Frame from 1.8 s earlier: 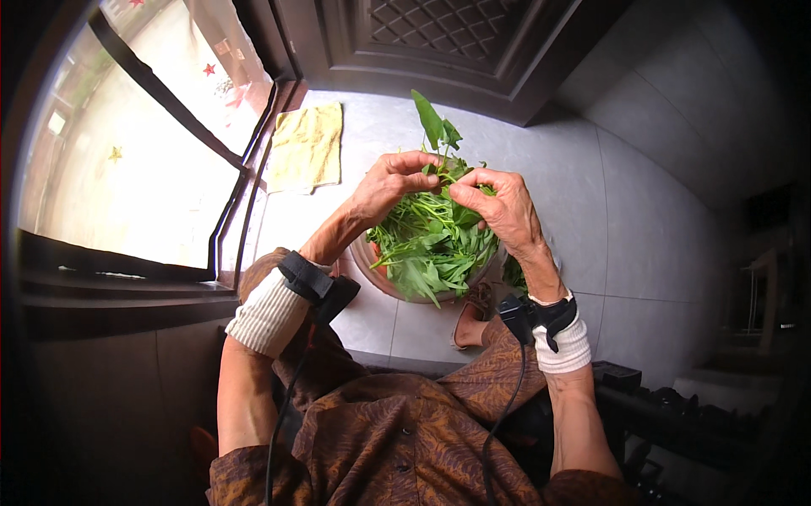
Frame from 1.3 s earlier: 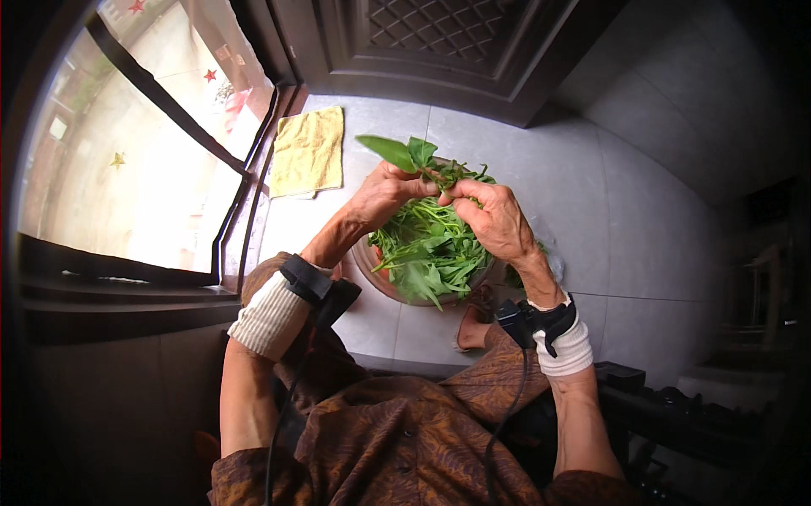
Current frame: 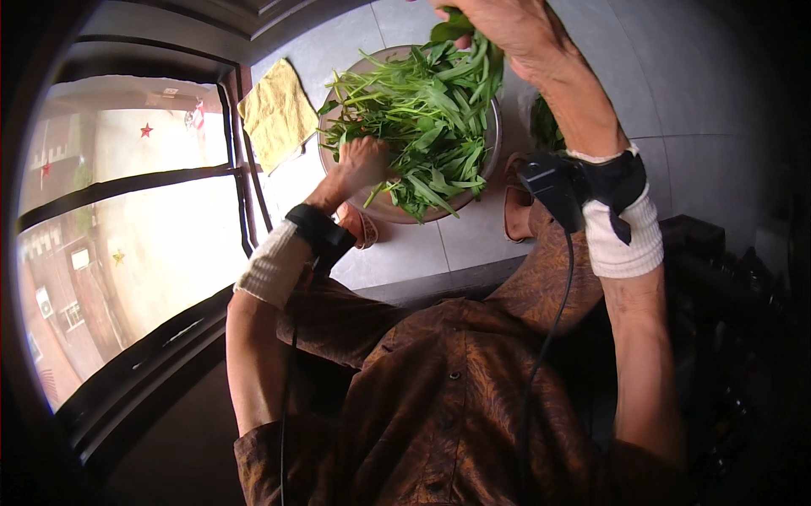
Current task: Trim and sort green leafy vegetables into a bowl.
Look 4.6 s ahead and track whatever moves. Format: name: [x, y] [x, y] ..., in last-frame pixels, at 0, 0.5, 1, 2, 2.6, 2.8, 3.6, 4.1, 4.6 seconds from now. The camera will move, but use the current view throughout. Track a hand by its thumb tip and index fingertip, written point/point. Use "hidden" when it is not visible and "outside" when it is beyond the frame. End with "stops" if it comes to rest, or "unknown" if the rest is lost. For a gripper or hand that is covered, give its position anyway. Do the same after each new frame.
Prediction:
bunch of plucked green leaves: [479, 57] [475, 39] [449, 60] [428, 96] [441, 114] [468, 122] [479, 121] [489, 85] [428, 114]
broad-leaved water spinach stalk: hidden [318, 156] [292, 78] [355, 68] [378, 67] [386, 88] [390, 89] [379, 55] [363, 56]
left hand: [391, 165]/[380, 151] [320, 154]/[333, 154] [330, 98]/[332, 90] [366, 99]/[376, 95] [365, 109]/[374, 103] [372, 107]/[380, 103] [369, 103]/[358, 111] [360, 86]/[365, 87] [357, 77]/[360, 77]
right hand: outside outside outside [364, 61]/[355, 59] [385, 64]/[373, 58] [388, 44]/[393, 71] [405, 67]/[411, 81] [429, 28]/[425, 30] [357, 49]/[368, 76]

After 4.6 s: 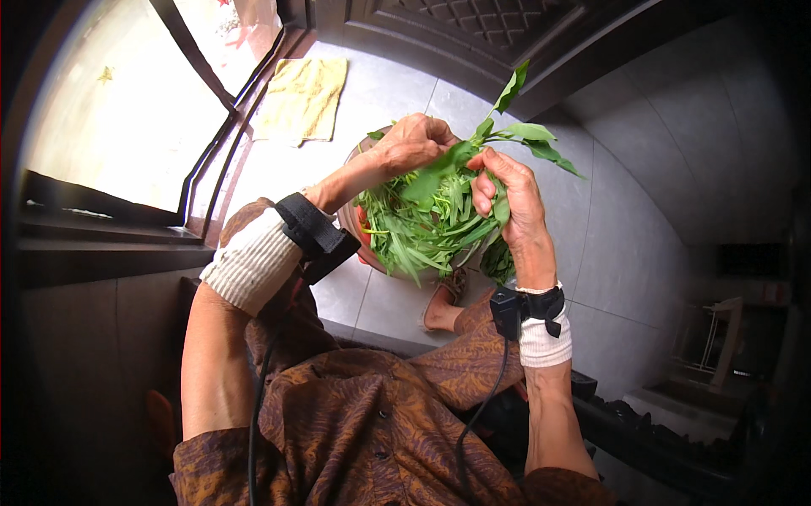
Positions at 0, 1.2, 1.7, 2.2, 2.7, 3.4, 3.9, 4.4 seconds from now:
bunch of plucked green leaves: [492, 215] [509, 222] [502, 227] [503, 216] [530, 220] [518, 233] [521, 240] [530, 224]
broad-leaved water spinach stalk: [474, 147] [480, 153] [483, 160] [482, 159] [482, 172] [467, 188] [471, 181] [450, 198]
left hand: [449, 151]/[448, 151] [447, 152]/[448, 149] [449, 156]/[446, 151] [456, 164]/[452, 160] [455, 178]/[456, 174] [446, 182]/[449, 181] [454, 178]/[452, 177] [442, 200]/[449, 195]
right hand: [490, 147]/[472, 163] [525, 155]/[493, 155] [510, 156]/[488, 167] [508, 159]/[493, 163] [526, 160]/[519, 159] [489, 193]/[484, 192] [498, 194]/[489, 186] [516, 180]/[506, 169]

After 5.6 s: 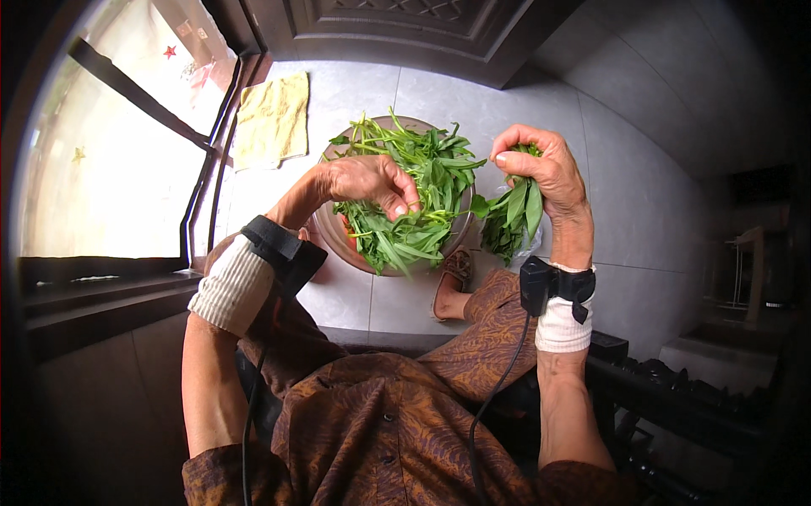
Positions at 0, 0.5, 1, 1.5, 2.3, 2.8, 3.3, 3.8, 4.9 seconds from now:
bunch of plucked green leaves: [523, 197] [570, 183] [578, 223] [531, 227] [504, 231] stops
left hand: [404, 216]/[413, 210] [384, 156]/[389, 148] [389, 130]/[399, 131] [383, 146]/[403, 129] [368, 157]/[377, 141] [343, 137]/[341, 140] [357, 185]/[356, 186] [353, 190]/[356, 178] [390, 191]/[386, 195]
right hand: [498, 156]/[495, 153] [523, 132]/[515, 123] [561, 197]/[558, 191] [522, 207]/[534, 201] [523, 220]/[521, 211] [372, 217]/[378, 206] [355, 230]/[362, 223] [357, 244]/[355, 228] [411, 172]/[405, 160]

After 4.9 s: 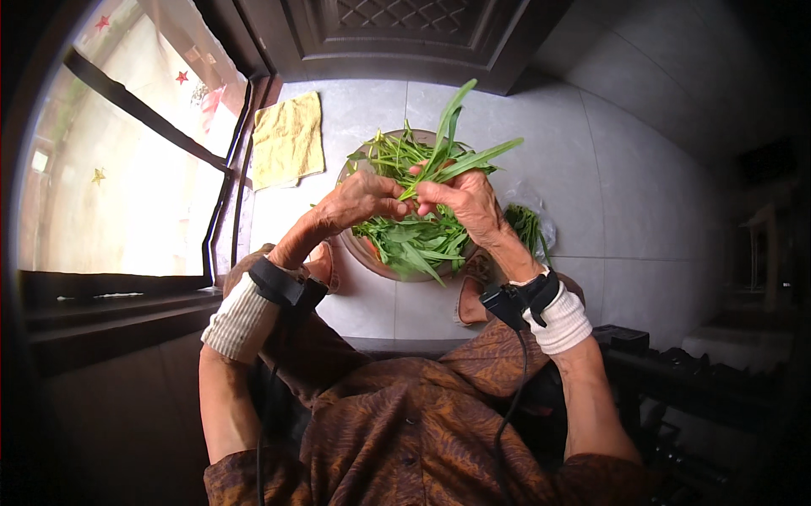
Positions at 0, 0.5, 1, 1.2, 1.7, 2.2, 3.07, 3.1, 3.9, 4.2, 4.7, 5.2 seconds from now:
narrow-leaved water spinach stalk: [438, 164] [437, 159] [436, 159] [438, 161] [445, 179] [444, 175] [442, 184] [439, 182] [438, 177] [446, 185] [451, 191] [445, 177]
left hand: [405, 203]/[401, 206] [410, 201]/[413, 196] [414, 194]/[413, 194] [414, 197]/[417, 194] [417, 195]/[421, 195] [420, 187]/[418, 179] [427, 192]/[426, 189] [427, 190]/[428, 186] [418, 183]/[422, 183] [421, 188]/[422, 184] [422, 187]/[423, 183] [420, 188]/[419, 190]
right hand: [423, 183]/[416, 173] [468, 158]/[460, 159] [488, 149]/[478, 152] [480, 156]/[466, 151] [465, 153]/[449, 167] [458, 169]/[447, 165] [461, 177]/[442, 167] [458, 180]/[439, 168] [473, 172]/[454, 165] [468, 167]/[455, 176] [453, 177]/[452, 190] [448, 188]/[443, 189]

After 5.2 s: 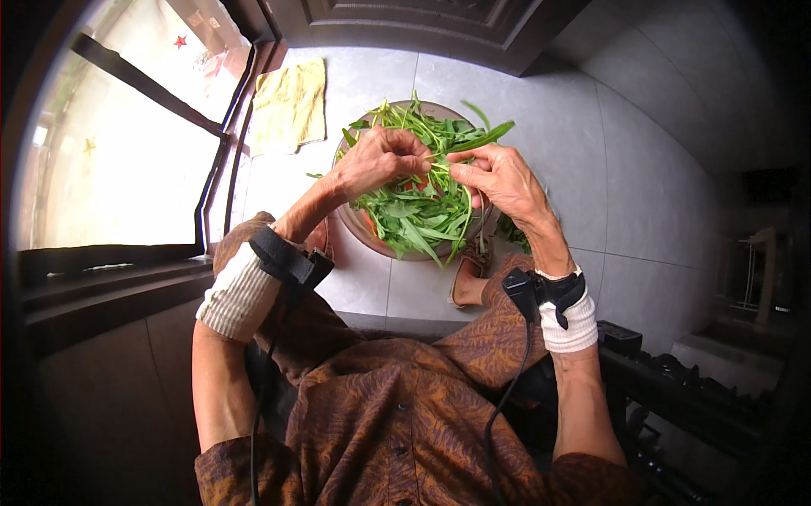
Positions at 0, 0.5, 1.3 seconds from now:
narrow-leaved water spinach stalk: [454, 152] [445, 166] [436, 141]
left hand: [425, 161]/[424, 163] [421, 170]/[417, 178] [422, 149]/[414, 148]
right hand: [456, 163]/[450, 164] [447, 178]/[441, 180] [447, 157]/[446, 150]

